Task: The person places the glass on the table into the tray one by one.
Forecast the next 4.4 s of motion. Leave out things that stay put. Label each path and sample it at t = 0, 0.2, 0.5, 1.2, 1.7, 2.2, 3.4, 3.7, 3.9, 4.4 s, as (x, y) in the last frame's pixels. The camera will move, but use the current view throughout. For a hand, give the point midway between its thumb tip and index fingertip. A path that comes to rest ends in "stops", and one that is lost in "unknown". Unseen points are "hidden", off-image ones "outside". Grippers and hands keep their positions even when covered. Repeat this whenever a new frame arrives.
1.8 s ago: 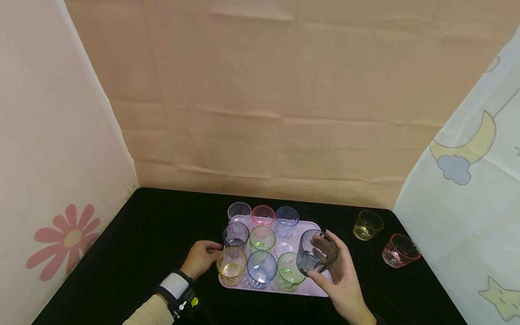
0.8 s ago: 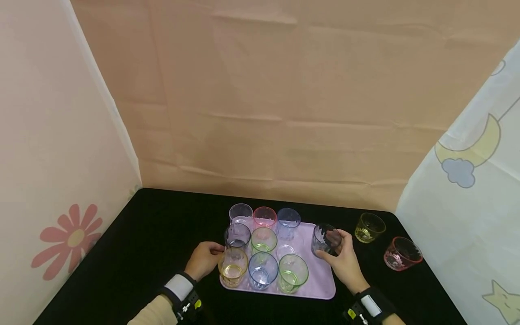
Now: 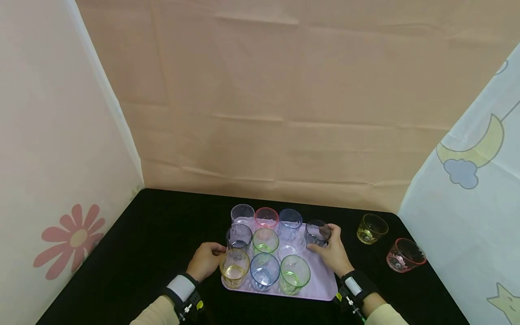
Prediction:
right hand: (323, 238) (323, 236) (323, 235) (321, 232) (323, 231) (328, 230) (386, 220) (389, 219) (389, 221) (387, 224)

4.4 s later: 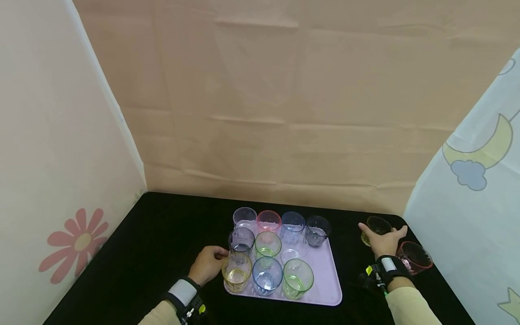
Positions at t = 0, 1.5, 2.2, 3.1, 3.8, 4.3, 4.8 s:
yellow glass: (376, 229) (367, 227) (351, 236) (329, 255) (325, 256) stops
right hand: (392, 226) (376, 224) (358, 234) (331, 254) (325, 255) stops

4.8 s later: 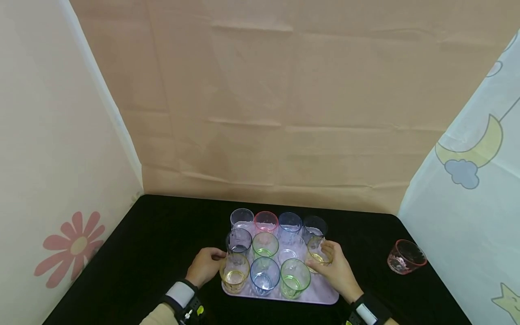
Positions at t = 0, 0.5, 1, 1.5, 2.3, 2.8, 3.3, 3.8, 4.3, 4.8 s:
pink glass: (405, 257) (405, 257) (405, 257) (405, 257) (405, 257) (405, 257) (405, 256) (404, 256) (397, 255) (369, 256)
right hand: (321, 255) (321, 255) (325, 253) (342, 251) (422, 240) (431, 250) (424, 254) (413, 254) (409, 253) (378, 257)

